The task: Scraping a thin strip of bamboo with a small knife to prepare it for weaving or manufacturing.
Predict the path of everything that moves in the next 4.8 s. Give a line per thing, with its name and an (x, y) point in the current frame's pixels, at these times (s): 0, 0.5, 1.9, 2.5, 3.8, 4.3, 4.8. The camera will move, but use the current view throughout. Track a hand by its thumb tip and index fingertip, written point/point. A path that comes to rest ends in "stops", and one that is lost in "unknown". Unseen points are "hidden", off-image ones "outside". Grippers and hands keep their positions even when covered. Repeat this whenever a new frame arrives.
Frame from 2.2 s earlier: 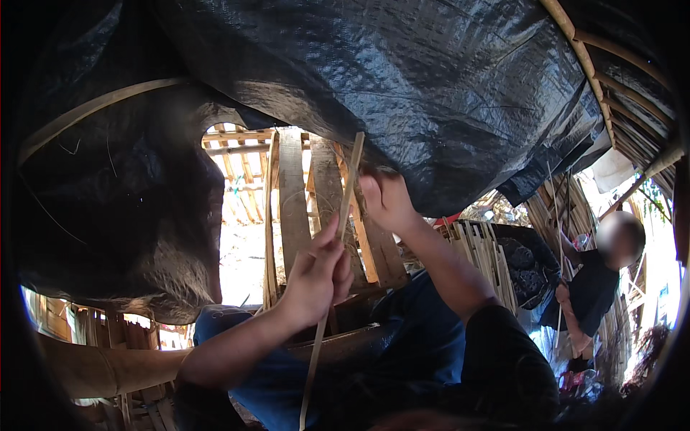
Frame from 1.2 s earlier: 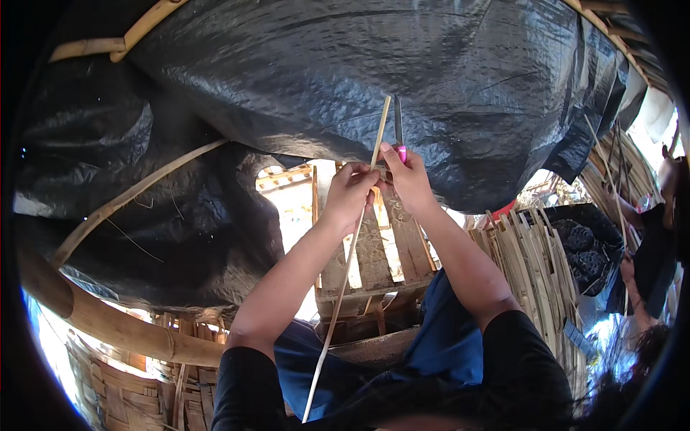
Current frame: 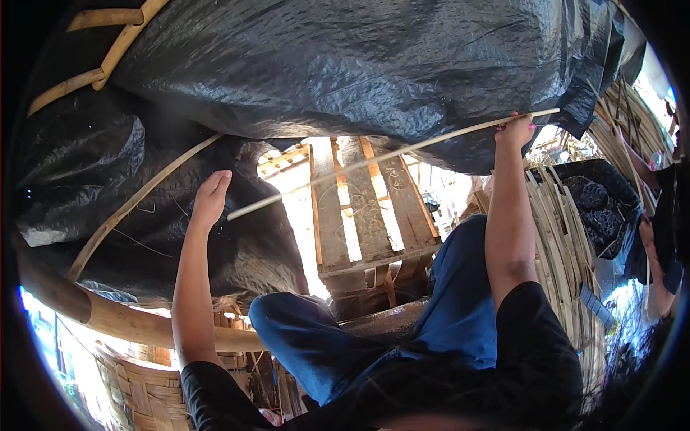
thin bamboo strip: (394, 154) (382, 166) (363, 117) (361, 98) (368, 134) (337, 137) (345, 129)
small knife with pink handle: (501, 109) (532, 121) (412, 112) (395, 133) (379, 145) (373, 146) (374, 150)
left hand: (229, 173)/(229, 172) (256, 203)/(257, 211) (247, 200)/(255, 211) (250, 190)/(262, 204) (243, 172)/(244, 182) (236, 171)/(227, 166) (270, 140)/(263, 138)
right hand: (530, 115)/(520, 116) (523, 110)/(512, 111) (404, 115)/(418, 126) (387, 145)/(397, 160) (389, 152)/(373, 161) (382, 152)/(367, 162) (379, 155)/(366, 164)

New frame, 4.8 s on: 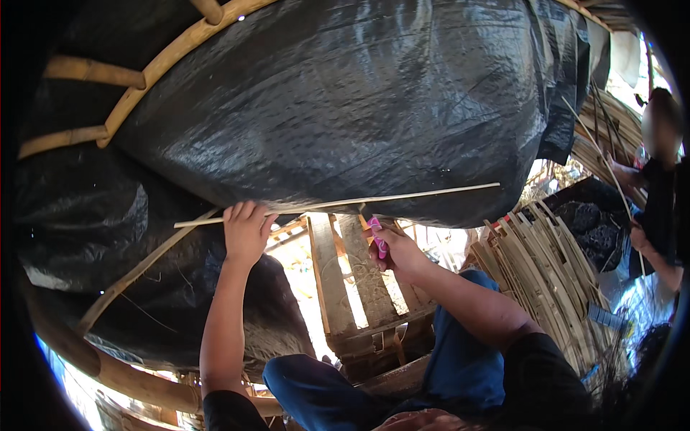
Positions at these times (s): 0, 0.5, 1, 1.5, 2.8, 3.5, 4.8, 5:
thin bamboo strip: (343, 203) (359, 204) (359, 207) (358, 205) (358, 201) (354, 205) stops
left hand: (274, 216)/(267, 214) (267, 237)/(262, 237) (273, 247)/(266, 242) (266, 247)/(266, 243) (276, 241)/(277, 231) (282, 248)/(284, 237) (285, 245)/(280, 230) (279, 245)/(279, 232)

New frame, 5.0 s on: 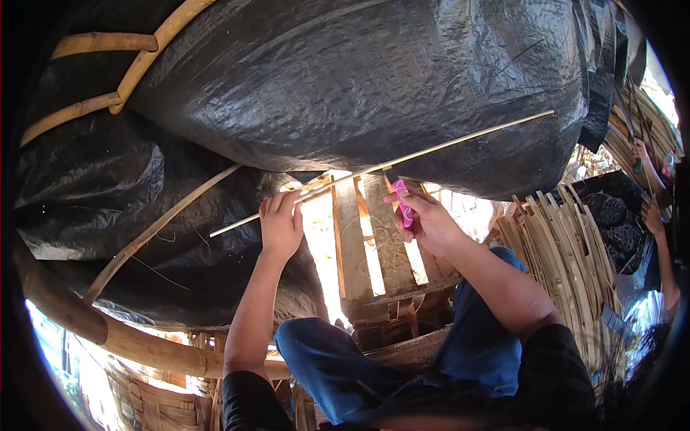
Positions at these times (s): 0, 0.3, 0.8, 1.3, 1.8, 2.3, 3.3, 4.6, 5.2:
thin bamboo strip: (378, 167) (364, 171) (353, 178) (371, 171) (351, 176) (355, 175) (365, 169) (347, 168) (354, 179)
small knife with pink handle: (398, 183) (396, 184) (396, 184) (397, 184) (398, 184) (400, 183) (398, 210) (356, 164) (364, 185)
left hand: (298, 206)/(298, 192) (289, 208)/(292, 199) (321, 216)/(307, 186) (336, 210)/(325, 178) (351, 213)/(338, 181) (354, 211)/(342, 179) (329, 211)/(320, 220) (338, 210)/(338, 212) (344, 220)/(343, 220)
right hand: (403, 191)/(388, 202) (405, 190)/(389, 201) (407, 189)/(391, 198) (407, 192)/(389, 201) (409, 188)/(393, 198) (413, 187)/(396, 198) (404, 226)/(394, 227) (364, 177)/(381, 174) (366, 188)/(385, 186)

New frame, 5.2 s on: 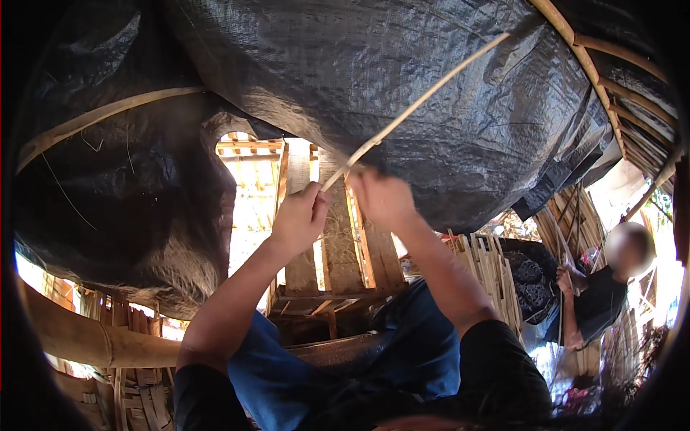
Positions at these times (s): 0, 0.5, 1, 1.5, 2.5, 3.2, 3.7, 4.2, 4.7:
thin bamboo strip: (354, 158) (353, 167) (351, 164) (351, 175) (353, 158) (341, 165) (345, 166) (345, 168) (339, 175)
small knife with pink handle: (354, 169) (361, 167) (378, 146) (395, 140) (365, 166) (348, 169) (357, 166) (361, 164) (363, 166)
left hand: (324, 198)/(320, 197) (324, 207)/(321, 206) (328, 200)/(322, 199) (320, 212)/(316, 209) (317, 200)/(314, 195) (314, 198)/(308, 189) (322, 199)/(315, 190) (324, 195)/(318, 191) (322, 203)/(316, 193)
right hand: (357, 173)/(373, 179) (361, 177)/(375, 182) (376, 167)/(388, 174) (393, 156)/(404, 165) (364, 176)/(380, 187) (352, 180)/(370, 191) (357, 176)/(374, 185) (362, 173)/(376, 177) (477, 185)/(478, 201)

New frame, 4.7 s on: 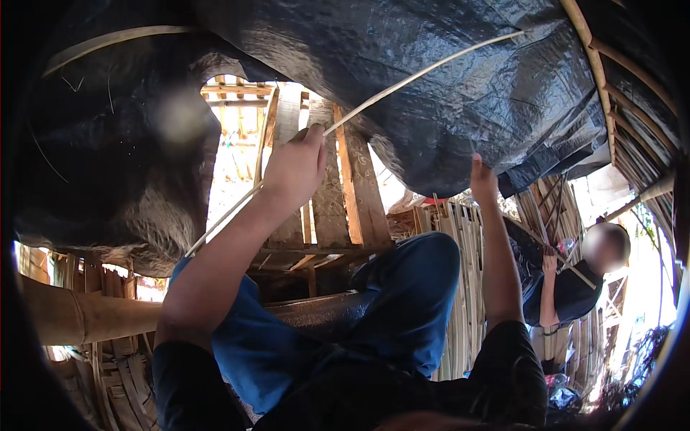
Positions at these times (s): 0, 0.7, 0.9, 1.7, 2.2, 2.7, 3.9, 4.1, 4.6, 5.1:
thin bamboo strip: (343, 121) (366, 118) (365, 120) (369, 123) (378, 120) (446, 98) (325, 109) (330, 122) (347, 112) (497, 94)
small knife with pink handle: (366, 115) (371, 118) (370, 116) (390, 115) (414, 94) (542, 101) (473, 126) (407, 128) (384, 126) (497, 124)
left hand: (321, 148)/(316, 137) (347, 140)/(341, 151) (351, 138)/(345, 150) (355, 142)/(347, 161) (346, 147)/(337, 166) (354, 163)/(344, 186) (280, 110)/(286, 104) (292, 117)/(298, 115) (277, 105)/(279, 75) (273, 112)/(268, 75)
right hand: (476, 154)/(473, 170) (374, 130)/(387, 141) (371, 126)/(386, 138) (397, 114)/(409, 138) (423, 96)/(435, 112) (541, 98)/(540, 112) (466, 121)/(463, 125) (394, 124)/(394, 117) (380, 130)/(381, 124) (489, 103)/(484, 109)

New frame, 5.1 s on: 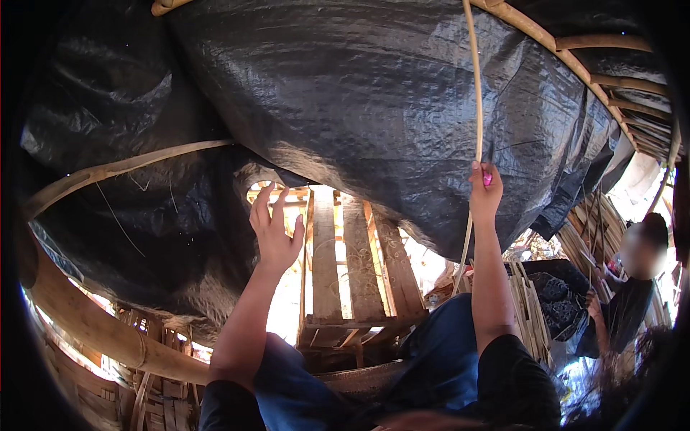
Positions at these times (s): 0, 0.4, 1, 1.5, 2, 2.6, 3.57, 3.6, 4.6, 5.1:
thin bamboo strip: (479, 151) (533, 161) (517, 202) (481, 181) (450, 173) (397, 165) (401, 162) (402, 162) (397, 147) (398, 144)
small knife with pink handle: (487, 179) (532, 189) (561, 201) (505, 182) (464, 185) (364, 219) (412, 160) (412, 161) hidden hidden
left hand: (297, 217)/(287, 191) (301, 221)/(293, 197) (314, 225)/(310, 203) (350, 267)/(346, 259) (354, 253)/(354, 241) (339, 240)/(345, 237) (347, 237)/(347, 237) (348, 238)/(347, 238) (336, 243)/(338, 243) (335, 241)/(338, 244)
right hand: (474, 163)/(473, 169) (526, 168)/(523, 178) (558, 185)/(547, 188) (501, 171)/(488, 171) (452, 179)/(431, 179) (364, 229)/(382, 223) (407, 178)/(422, 188) (415, 173)/(429, 184) (403, 165)/(425, 169) (405, 156)/(426, 165)

